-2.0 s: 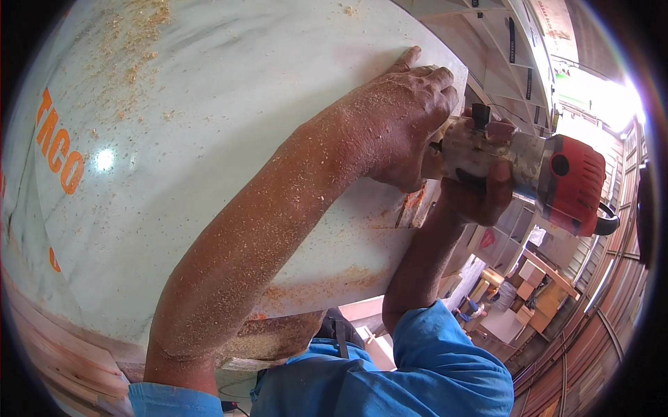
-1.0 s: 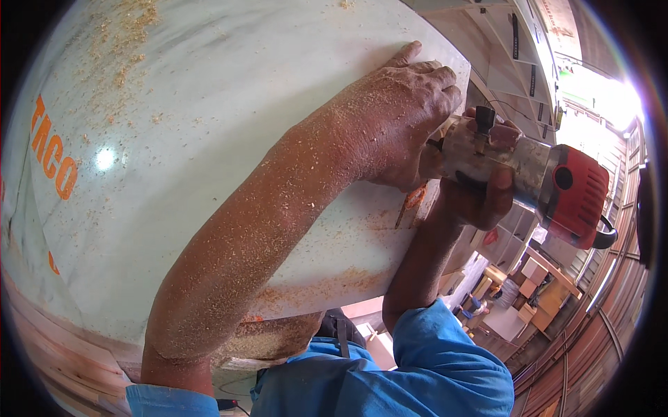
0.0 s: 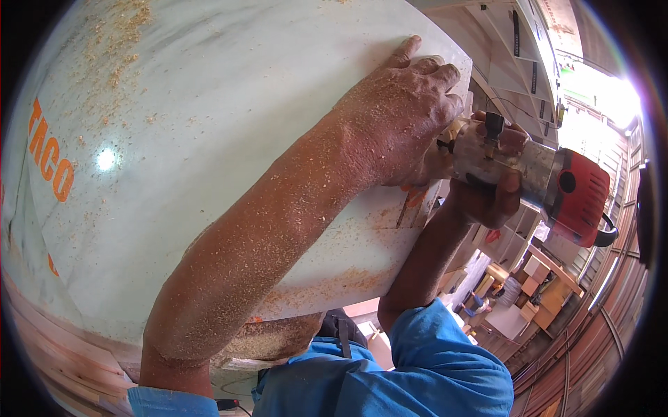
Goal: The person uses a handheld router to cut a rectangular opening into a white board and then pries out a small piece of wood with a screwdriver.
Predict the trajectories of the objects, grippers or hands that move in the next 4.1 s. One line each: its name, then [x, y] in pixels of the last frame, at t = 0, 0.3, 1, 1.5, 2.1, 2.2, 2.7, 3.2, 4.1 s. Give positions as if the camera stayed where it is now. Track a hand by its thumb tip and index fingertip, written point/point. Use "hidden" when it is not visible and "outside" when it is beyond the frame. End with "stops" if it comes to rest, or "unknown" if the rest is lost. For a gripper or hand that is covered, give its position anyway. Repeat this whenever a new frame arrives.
red and silver handheld router: [536, 173] [536, 172] [546, 251] [498, 264] [493, 251] [493, 249] [494, 253] [497, 250] [496, 256]
left hand: [438, 153]/[446, 103] [441, 155]/[446, 104] [424, 200]/[422, 101] [391, 260]/[426, 185] [388, 247]/[417, 175] [389, 245]/[417, 175] [388, 243]/[420, 180] [387, 241]/[417, 175] [387, 243]/[418, 172]
right hand: [511, 180]/[511, 125] [513, 180]/[510, 125] [533, 263]/[546, 213] [469, 266]/[512, 225] [462, 259]/[496, 208] [462, 257]/[496, 206] [461, 259]/[487, 209] [473, 257]/[485, 203] [469, 261]/[474, 210]

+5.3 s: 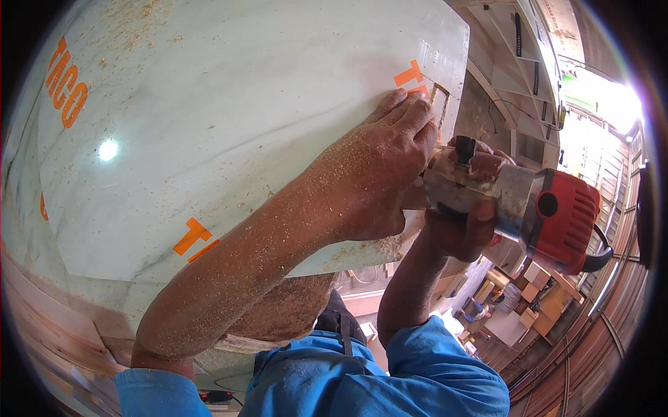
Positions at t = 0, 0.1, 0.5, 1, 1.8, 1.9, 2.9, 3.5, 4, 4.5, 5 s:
red and silver handheld router: [516, 200] [518, 199] [518, 199] [512, 206] [509, 210] [508, 210] [505, 214] [508, 215] [505, 216] [497, 214] [570, 228]
left hand: [397, 194]/[427, 120] [397, 194]/[426, 119] [406, 194]/[421, 127] [405, 198]/[427, 128] [398, 193]/[429, 120] [397, 192]/[429, 119] [399, 189]/[424, 134] [410, 173]/[425, 132] [395, 199]/[421, 130] [392, 194]/[420, 123] [415, 225]/[442, 98]
right hand: [479, 208]/[503, 149] [483, 208]/[502, 147] [484, 206]/[503, 151] [484, 211]/[510, 159] [477, 215]/[498, 156] [477, 215]/[497, 156] [478, 226]/[496, 160] [479, 233]/[497, 163] [474, 227]/[487, 163] [456, 216]/[480, 159] [540, 223]/[564, 183]

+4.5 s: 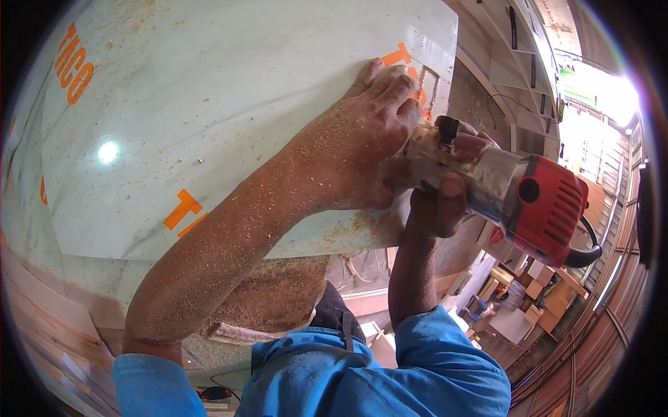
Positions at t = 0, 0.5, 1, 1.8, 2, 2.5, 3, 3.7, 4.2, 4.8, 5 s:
red and silver handheld router: [496, 185] [572, 199] [528, 134] [516, 126] [517, 124] [517, 123] [514, 125] [514, 122] [517, 134] stops
left hand: [388, 173]/[411, 100] [412, 199]/[430, 71] [414, 167]/[436, 72] [418, 143]/[443, 82] [419, 138]/[444, 81] [416, 135]/[438, 70] [410, 135]/[434, 63] [407, 136]/[427, 68] [424, 134]/[436, 70] [425, 131]/[435, 65] [424, 131]/[436, 62]
right hand: [452, 184]/[474, 133] [541, 192]/[562, 154] [494, 121]/[515, 103] [481, 113]/[518, 96] [480, 111]/[512, 93] [482, 111]/[508, 89] [478, 118]/[496, 86] [474, 119]/[485, 82] [479, 130]/[495, 90] [484, 134]/[490, 92] [478, 133]/[486, 94]

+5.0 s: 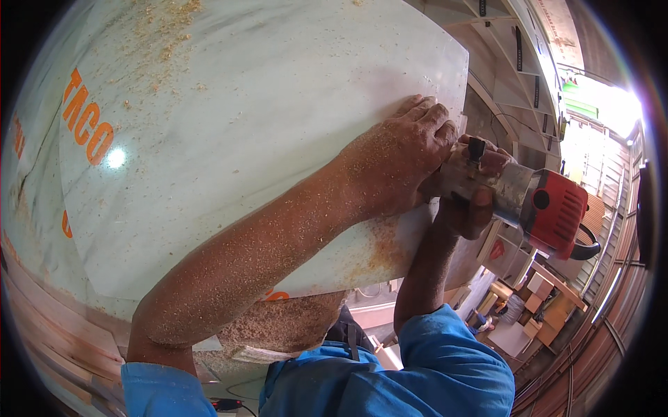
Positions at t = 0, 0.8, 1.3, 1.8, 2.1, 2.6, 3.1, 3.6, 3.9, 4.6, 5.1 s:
red and silver handheld router: [515, 194] [503, 191] [532, 217] [437, 308] [391, 359] [291, 406] [199, 328] [165, 298] [179, 352] [172, 361] [172, 361]
screwdriver with red and black handle: hidden hidden hidden [212, 403] [212, 403] [212, 403] [214, 395] [215, 387] outside [449, 267] [465, 224]
left hand: [433, 187]/[451, 125] [425, 199]/[460, 119] [452, 141]/[427, 109] [463, 398]/[474, 383] outside outside [212, 380]/[195, 381] [217, 389]/[216, 387] outside [420, 270]/[381, 245] [219, 129]/[144, 116]
right hand: [481, 194]/[492, 151] [474, 191]/[491, 151] [537, 236]/[543, 195] [404, 341]/[424, 299] [367, 381]/[377, 357] [297, 409]/[285, 400] [182, 364]/[189, 358] [163, 348]/[172, 329] [181, 408]/[171, 372] [442, 291]/[439, 261] [462, 238]/[461, 218]

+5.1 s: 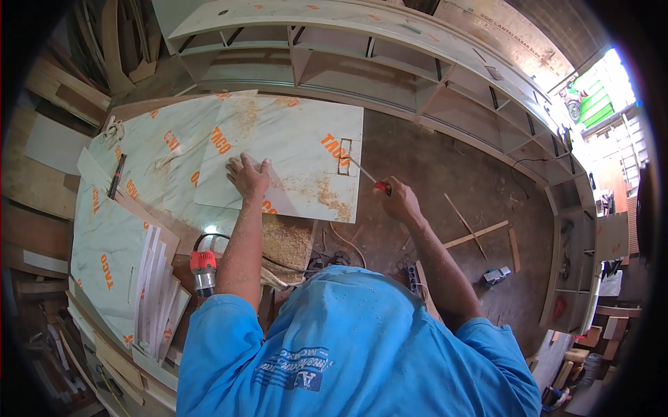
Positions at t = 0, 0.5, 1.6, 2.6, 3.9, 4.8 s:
screwdriver with red and black handle: [381, 186] [383, 172] [370, 183] [378, 189] [365, 127] [356, 125]
left hand: [266, 161]/[240, 152] [269, 154]/[240, 150] [273, 159]/[240, 151] [272, 156]/[240, 149] [257, 177]/[225, 195] [258, 176]/[226, 199]
right hand: [377, 190]/[383, 186] [378, 175]/[390, 180] [365, 183]/[372, 184] [376, 190]/[386, 189] [366, 126]/[372, 123] [354, 124]/[366, 120]

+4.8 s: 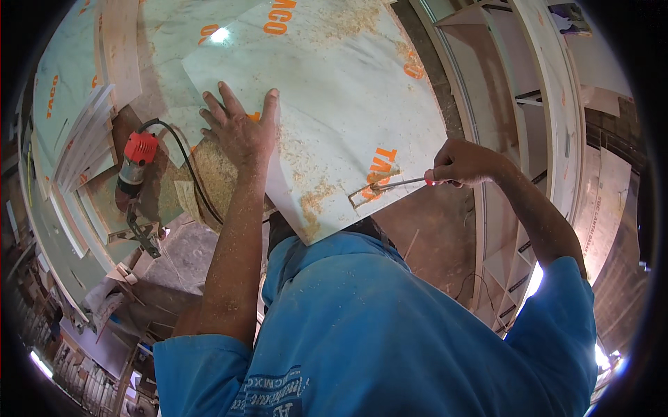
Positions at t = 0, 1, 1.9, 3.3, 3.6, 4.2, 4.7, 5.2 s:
red and silver handheld router: [134, 169] [134, 169] [134, 169] [134, 169] [134, 169] [152, 168] [322, 336] [344, 300]
screwdriver with red and black handle: [429, 177] [433, 191] [471, 269] [227, 247] [100, 247] [122, 202] [128, 185] hidden
small cut-out piece of wood: [387, 179] [387, 179] [416, 194] hidden hidden hidden hidden hidden
left hand: [277, 95]/[220, 87] [278, 89]/[223, 78] [276, 88]/[231, 72] [238, 260]/[246, 251] [103, 251]/[111, 246] [121, 202]/[121, 202] [135, 181]/[130, 177] [304, 269]/[307, 261]
right hand: [428, 178]/[443, 185] [417, 207]/[429, 200] [461, 259]/[461, 261] [250, 287]/[254, 265] [154, 203]/[164, 197] [131, 178]/[142, 184] [321, 344]/[326, 321] [341, 305]/[342, 290]

